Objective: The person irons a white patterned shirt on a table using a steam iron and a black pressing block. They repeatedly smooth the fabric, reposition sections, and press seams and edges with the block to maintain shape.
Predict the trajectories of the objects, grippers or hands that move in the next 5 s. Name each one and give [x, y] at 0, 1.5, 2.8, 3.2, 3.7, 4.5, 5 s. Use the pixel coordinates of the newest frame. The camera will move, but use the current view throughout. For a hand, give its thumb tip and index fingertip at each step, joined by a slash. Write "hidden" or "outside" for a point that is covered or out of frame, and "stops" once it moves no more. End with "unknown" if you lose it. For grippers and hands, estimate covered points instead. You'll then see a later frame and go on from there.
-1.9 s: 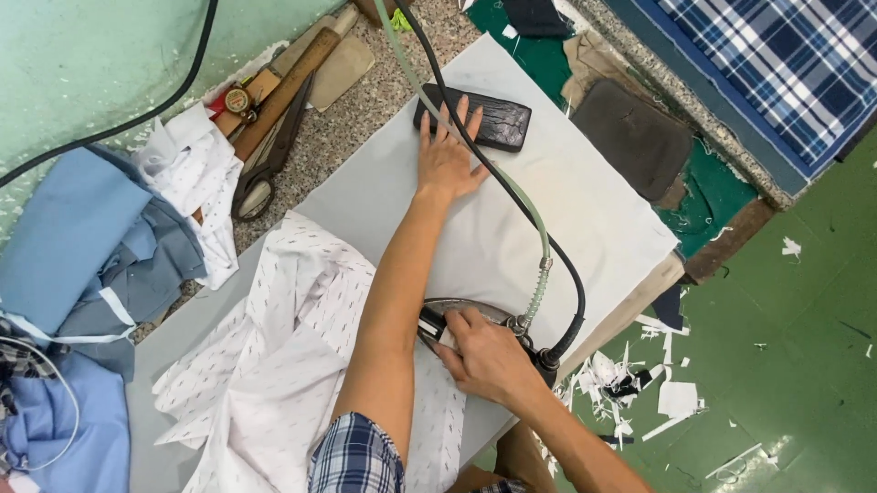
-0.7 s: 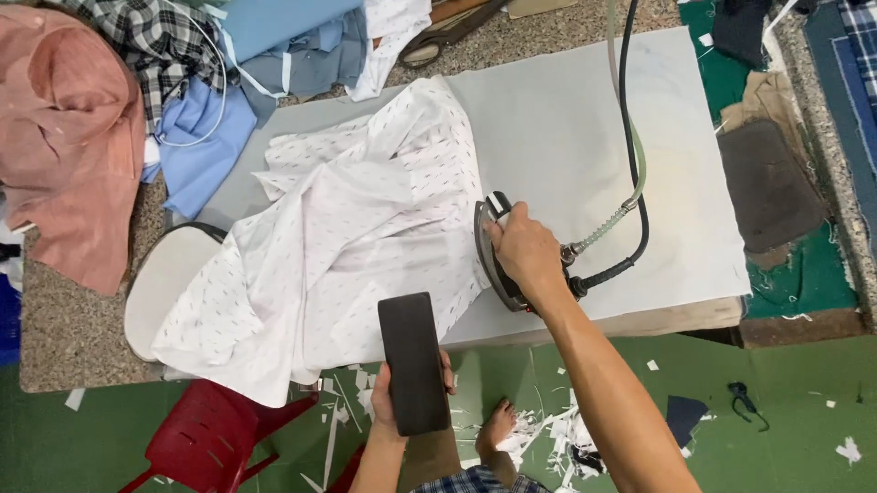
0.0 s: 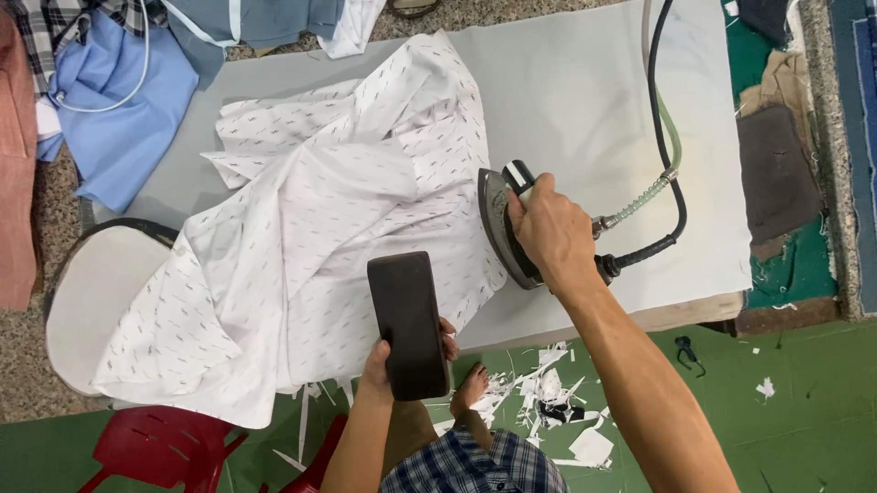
black pressing block: [408, 326] [416, 353] [392, 276] [402, 272] [542, 220] [609, 72] [612, 57]
steam iron: [530, 230] [535, 235] [525, 228] [528, 219] [646, 183] [689, 169] [699, 135]
left hand: [377, 343]/[445, 320] [402, 356]/[446, 336] [372, 277]/[427, 271] [371, 269]/[415, 240] [556, 223]/[529, 189] [612, 105]/[617, 59] [526, 397]/[565, 360]
right hand: [513, 198]/[537, 206] [510, 198]/[541, 205] [507, 188]/[536, 202] [512, 178]/[534, 190] [652, 152]/[675, 151] [713, 145]/[736, 112] [582, 138]/[586, 98]

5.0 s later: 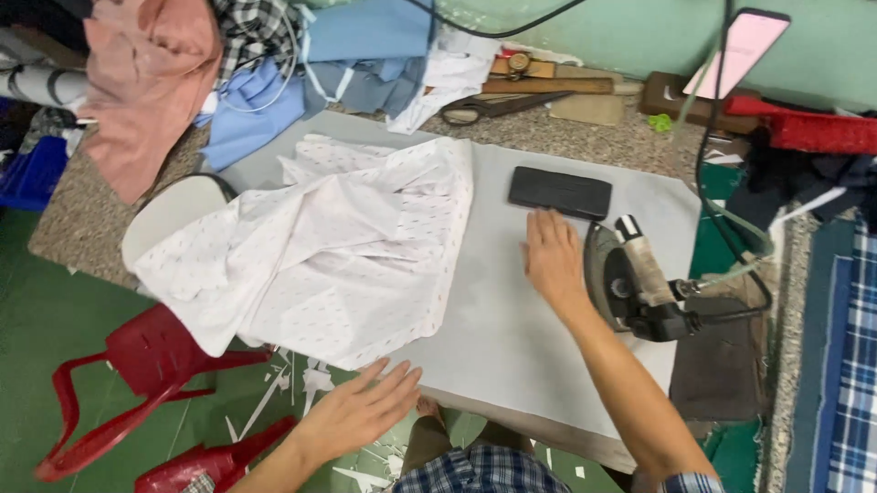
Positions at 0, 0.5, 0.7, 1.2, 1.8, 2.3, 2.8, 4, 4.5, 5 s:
black pressing block: [559, 193] [511, 277] [506, 316] [465, 322] [474, 269] [466, 313] [467, 312] [474, 274] [470, 287] [471, 286]
left hand: [377, 406]/[418, 392] [420, 357]/[420, 339] [421, 356]/[415, 330] [416, 350]/[403, 324] [414, 349]/[406, 335] [423, 364]/[419, 347] [418, 330]/[411, 332] [435, 328]/[430, 314] [421, 321]/[421, 322] [421, 322]/[419, 324]
right hand: [524, 243]/[532, 213] [462, 314]/[491, 276] [467, 327]/[486, 282] [440, 304]/[444, 296] [453, 249]/[455, 247] [439, 292]/[442, 288] [440, 291]/[441, 285] [452, 254]/[453, 252] [446, 269]/[448, 267] [447, 268]/[448, 265]

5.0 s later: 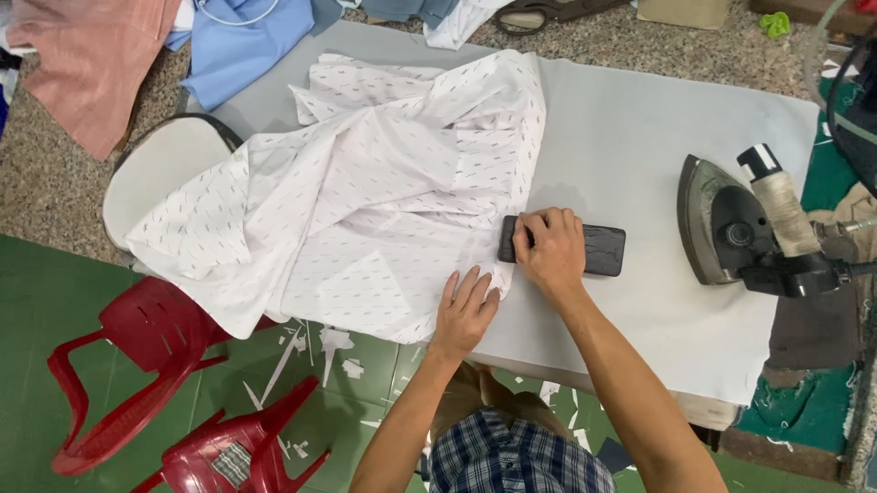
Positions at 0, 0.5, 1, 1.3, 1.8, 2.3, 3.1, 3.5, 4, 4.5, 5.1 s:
black pressing block: [562, 245] [558, 262] [562, 247] [560, 254] [560, 255] [561, 257] [562, 249] [559, 261] [560, 263] [565, 238] [631, 103]
white patterned shirt: [359, 196] [359, 196] [359, 196] [359, 196] [359, 196] [359, 196] [359, 196] [359, 196] [359, 196] [358, 184] [354, 179]
left hand: [497, 290]/[495, 292] [499, 292]/[498, 292] [498, 291]/[498, 292] [498, 291]/[498, 291] [497, 290]/[495, 291] [497, 291]/[496, 292] [498, 292]/[497, 292] [497, 290]/[495, 292] [500, 293]/[491, 287] [506, 243]/[497, 244] [451, 111]/[438, 116]
right hand: [522, 223]/[523, 220] [518, 243]/[519, 238] [522, 225]/[524, 221] [520, 232]/[520, 227] [519, 233]/[520, 228] [519, 239]/[520, 234] [524, 227]/[522, 222] [517, 241]/[519, 236] [519, 241]/[522, 239] [532, 198]/[535, 200] [500, 172]/[509, 148]

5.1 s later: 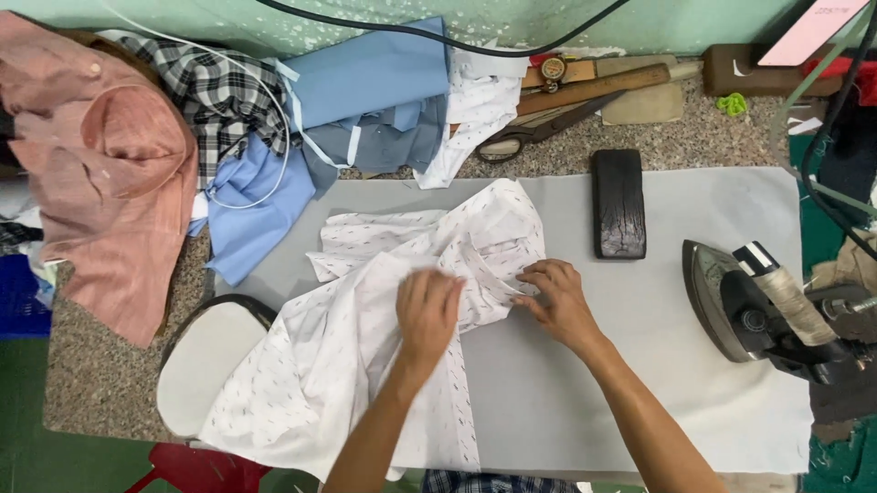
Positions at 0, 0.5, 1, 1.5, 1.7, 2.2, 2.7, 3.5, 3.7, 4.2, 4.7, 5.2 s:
black pressing block: [618, 204] [618, 204] [618, 204] [618, 204] [618, 204] [618, 204] [618, 204] [618, 204] [618, 204] [618, 204] [646, 204] [724, 273]
steam iron: [751, 310] [751, 310] [751, 310] [751, 310] [751, 310] [759, 311] [648, 402] [597, 399] [596, 399] [598, 393] [590, 349] [592, 308]
white patterned shirt: [381, 329] [376, 322] [355, 355] [360, 348] [363, 339] [373, 351] [350, 336] [392, 329] [384, 331] [375, 322] [396, 327] [396, 327]
left hand: [463, 280]/[452, 284] [351, 463]/[356, 470] [442, 301]/[450, 303] [557, 388]/[517, 392] [547, 384]/[510, 392] [570, 338]/[564, 321] [545, 304]/[552, 288] [499, 241]/[490, 243] [550, 279]/[566, 259] [564, 290]/[564, 273] [667, 234]/[652, 193] [543, 253]/[536, 232]
right hand: [516, 302]/[518, 277] [524, 319]/[525, 318] [542, 423]/[534, 424] [543, 429]/[540, 429] [661, 397]/[677, 376] [774, 307]/[792, 268] [660, 411]/[662, 365] [580, 388]/[603, 388] [588, 387]/[604, 371] [580, 383]/[603, 371] [581, 319]/[605, 336] [597, 272]/[616, 290]

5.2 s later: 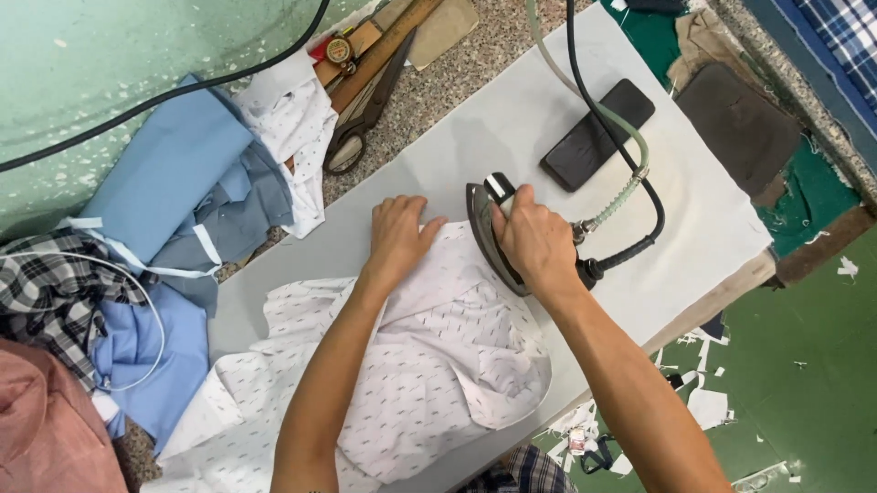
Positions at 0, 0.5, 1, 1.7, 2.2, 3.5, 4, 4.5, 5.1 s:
black pressing block: [598, 134] [598, 134] [598, 134] [598, 134] [598, 134] [606, 131] [519, 234] [523, 251] [494, 246]
steam iron: [517, 240] [535, 286] [523, 265] [526, 276] [520, 261] [653, 296] [641, 155] [622, 153] [622, 153]
white patterned shirt: [370, 377] [368, 376] [366, 376] [369, 374] [368, 374] [363, 391] [363, 391] [363, 391] [344, 403]
left hand: [442, 223]/[426, 208] [465, 245]/[446, 227] [458, 247]/[441, 228] [460, 248]/[443, 226] [461, 249]/[443, 228] [586, 175]/[579, 127] [543, 259]/[512, 227] [448, 268]/[416, 247] [462, 246]/[442, 234]
right hand: [493, 210]/[520, 214] [509, 263]/[541, 267] [503, 242]/[532, 249] [505, 249]/[536, 256] [498, 233]/[530, 239] [615, 290]/[638, 287] [661, 199]/[662, 154] [661, 180]/[652, 150] [477, 254]/[478, 225]

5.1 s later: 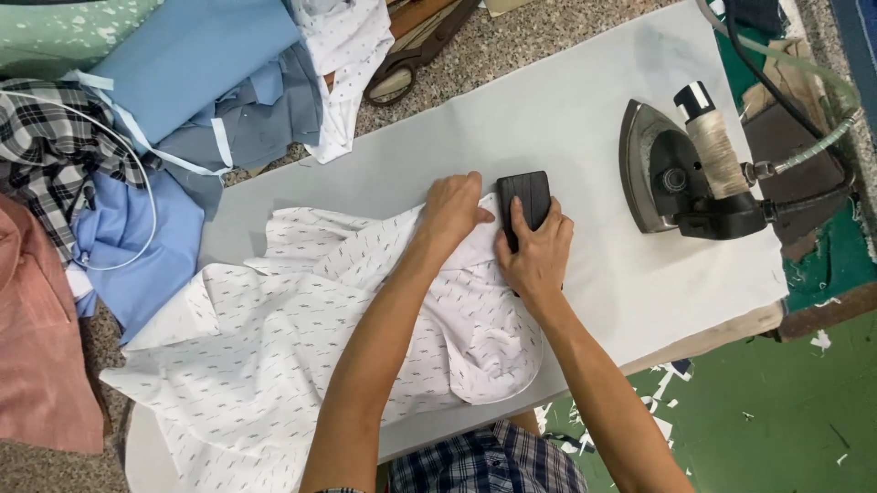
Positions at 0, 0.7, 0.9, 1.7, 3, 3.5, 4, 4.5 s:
black pressing block: [528, 226] [528, 207] [527, 197] [535, 228] [585, 282] [571, 224] [574, 255] [573, 224]
left hand: [489, 217]/[473, 200] [491, 224]/[479, 202] [490, 217]/[480, 195] [493, 231]/[478, 196] [496, 236]/[480, 200] [511, 196]/[495, 180] outside [509, 191]/[512, 182]
right hand: [504, 230]/[514, 200] [505, 213]/[516, 185] [504, 201]/[515, 174] [509, 226]/[521, 195] [543, 313]/[531, 261] [528, 208]/[536, 214] [534, 236]/[538, 240] [533, 205]/[540, 215]

